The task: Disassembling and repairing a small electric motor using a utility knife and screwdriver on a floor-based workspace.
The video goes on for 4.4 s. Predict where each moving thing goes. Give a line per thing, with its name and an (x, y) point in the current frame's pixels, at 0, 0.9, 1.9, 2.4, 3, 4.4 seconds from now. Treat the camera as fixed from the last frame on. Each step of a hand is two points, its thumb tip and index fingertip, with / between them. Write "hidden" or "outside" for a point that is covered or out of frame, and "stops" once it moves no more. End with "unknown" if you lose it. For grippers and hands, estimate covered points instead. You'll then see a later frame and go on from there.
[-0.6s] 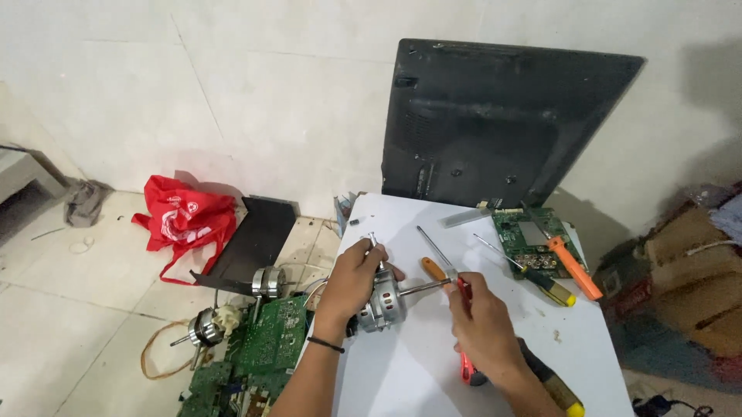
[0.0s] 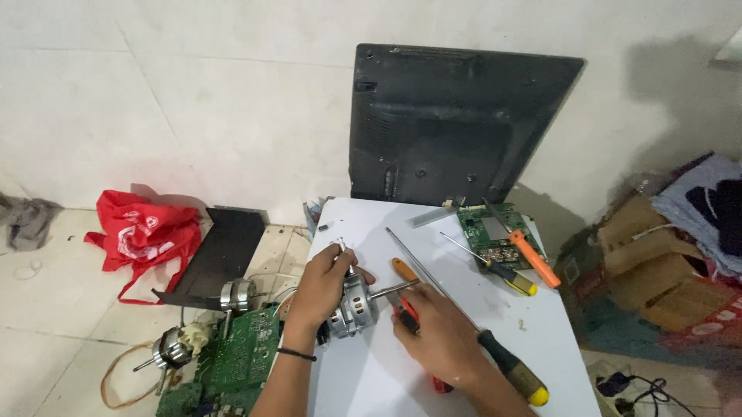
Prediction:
red utility knife: (424, 344) (395, 367) stops
orange-handled paintbrush: (409, 276) (409, 276) (441, 279) (449, 273) (433, 301) (424, 316)
right hand: (397, 320)/(403, 302) (441, 299)/(440, 285) (446, 287)/(440, 271) (452, 282)/(454, 260) (438, 300)/(432, 288) (433, 305)/(422, 308)

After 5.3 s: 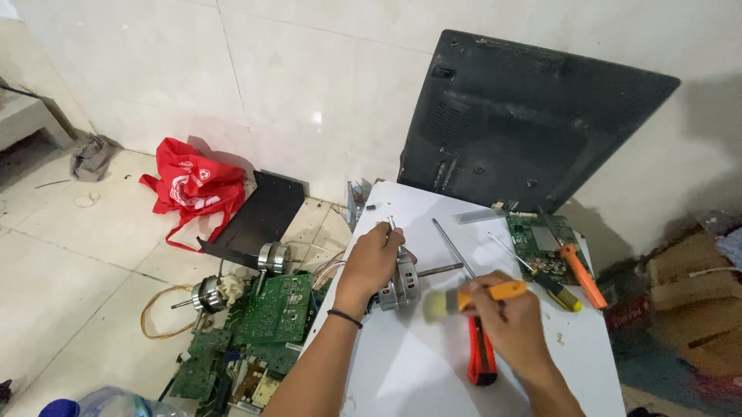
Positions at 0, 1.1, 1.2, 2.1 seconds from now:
orange-handled paintbrush: (474, 298) (483, 315) (493, 301) (476, 319)
right hand: (473, 290)/(464, 290) (475, 302)/(471, 329) (492, 294)/(481, 293) (477, 301)/(460, 316)

